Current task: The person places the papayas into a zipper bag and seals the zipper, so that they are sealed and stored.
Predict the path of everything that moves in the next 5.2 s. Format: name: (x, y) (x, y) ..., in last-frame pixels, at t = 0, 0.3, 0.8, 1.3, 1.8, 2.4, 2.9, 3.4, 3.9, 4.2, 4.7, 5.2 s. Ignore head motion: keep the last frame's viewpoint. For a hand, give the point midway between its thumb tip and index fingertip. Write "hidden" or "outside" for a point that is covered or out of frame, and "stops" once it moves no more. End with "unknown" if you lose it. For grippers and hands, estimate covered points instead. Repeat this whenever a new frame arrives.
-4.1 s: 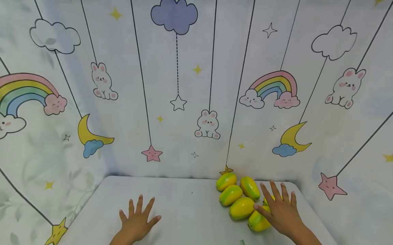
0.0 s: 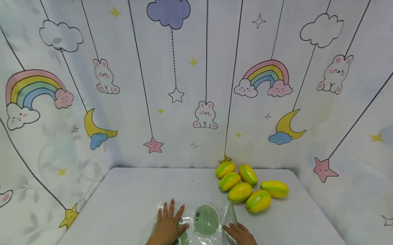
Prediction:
clear zipper bag with green dinosaur print: (193, 228) (186, 219) (186, 211) (185, 213) (184, 210) (185, 209) (184, 208) (180, 206) stops
yellow-green papaya: (259, 201) (259, 201) (259, 201) (259, 201) (259, 201) (259, 201) (259, 201) (256, 200) (258, 203) (259, 204) (270, 197) (260, 193)
left hand: (187, 217) (183, 199) (179, 191) (180, 192) (207, 210) (205, 202) (202, 199) stops
right hand: (224, 240) (217, 226) (217, 216) (208, 212) (209, 213) (206, 211) (210, 210) (256, 190) (262, 198) (262, 199) (275, 191) (265, 189)

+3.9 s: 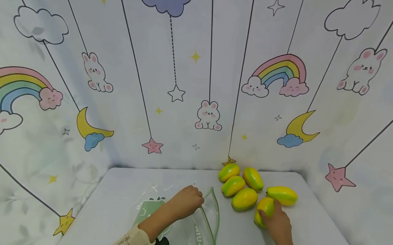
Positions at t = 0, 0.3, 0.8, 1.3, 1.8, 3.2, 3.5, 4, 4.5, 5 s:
clear zipper bag with green dinosaur print: (177, 219) (178, 219) (179, 220) (179, 220) (182, 219) (185, 221) stops
yellow-green papaya: (265, 212) (266, 214) (278, 208) (267, 205) (256, 206) (222, 210) (216, 212) (213, 219) (192, 227) (192, 227)
left hand: (200, 207) (201, 208) (203, 207) (203, 206) (208, 205) (214, 209) (217, 212) stops
right hand: (269, 207) (269, 208) (284, 201) (273, 198) (262, 204) (227, 214) (223, 215) (220, 218) unknown

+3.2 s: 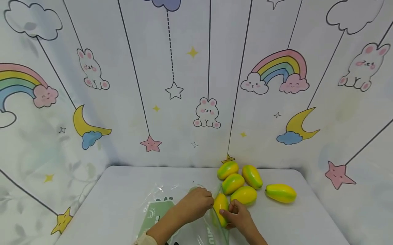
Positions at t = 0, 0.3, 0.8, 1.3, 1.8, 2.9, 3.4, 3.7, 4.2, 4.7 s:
yellow-green papaya: (220, 209) (215, 210) (212, 216) (190, 226) stops
yellow-green papaya: (244, 196) (244, 196) (244, 196) (244, 196) (243, 194) (246, 198) (247, 194) (245, 192) (239, 195) (237, 199)
left hand: (213, 208) (215, 211) (216, 211) (218, 212) (215, 212) (216, 217) (214, 215) (215, 215) (213, 213) (211, 210)
right hand: (226, 212) (222, 213) (219, 216) unknown

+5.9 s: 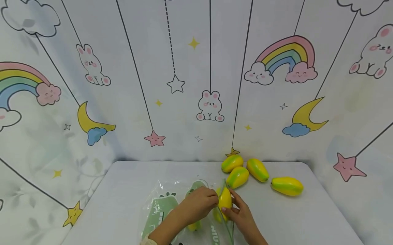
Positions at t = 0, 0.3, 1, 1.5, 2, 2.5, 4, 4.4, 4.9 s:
yellow-green papaya: (223, 204) (219, 205) (216, 207) (204, 218) (206, 228) stops
yellow-green papaya: (237, 178) (237, 178) (237, 178) (237, 178) (237, 178) (236, 177) (235, 188) (240, 192) (246, 189)
left hand: (219, 207) (222, 209) (223, 211) (223, 211) (222, 212) (221, 214) (224, 216) stops
right hand: (226, 198) (225, 199) (223, 202) (218, 206) (237, 195) (236, 178) (238, 182) (243, 187) (250, 183)

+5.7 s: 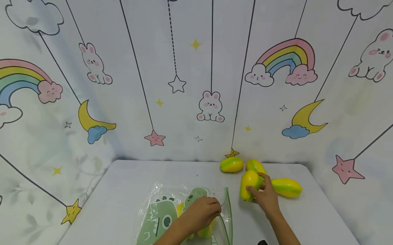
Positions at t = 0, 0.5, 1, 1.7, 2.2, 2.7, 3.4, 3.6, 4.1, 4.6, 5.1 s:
yellow-green papaya: (249, 186) (241, 192) (234, 204) (225, 211) (222, 214) (221, 219) stops
yellow-green papaya: (287, 188) (287, 188) (287, 188) (287, 188) (287, 188) (287, 188) (286, 186) (286, 186) (288, 187) (286, 193) (278, 198)
right hand: (255, 181) (244, 186) (237, 197) (228, 203) (228, 212) (241, 203) (279, 186) (282, 186) (292, 190) (284, 191) (283, 199)

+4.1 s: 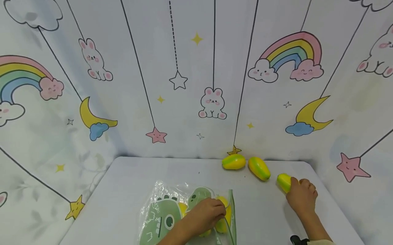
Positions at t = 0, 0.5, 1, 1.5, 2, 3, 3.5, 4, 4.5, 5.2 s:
yellow-green papaya: (291, 185) (289, 190) (281, 196) (281, 196) (279, 194) (261, 204) (245, 214) (240, 216) (235, 222) (222, 226)
right hand: (295, 188) (287, 189) (285, 197) (283, 195) (283, 189) (265, 198) (250, 207) (243, 208) (238, 216) (233, 222)

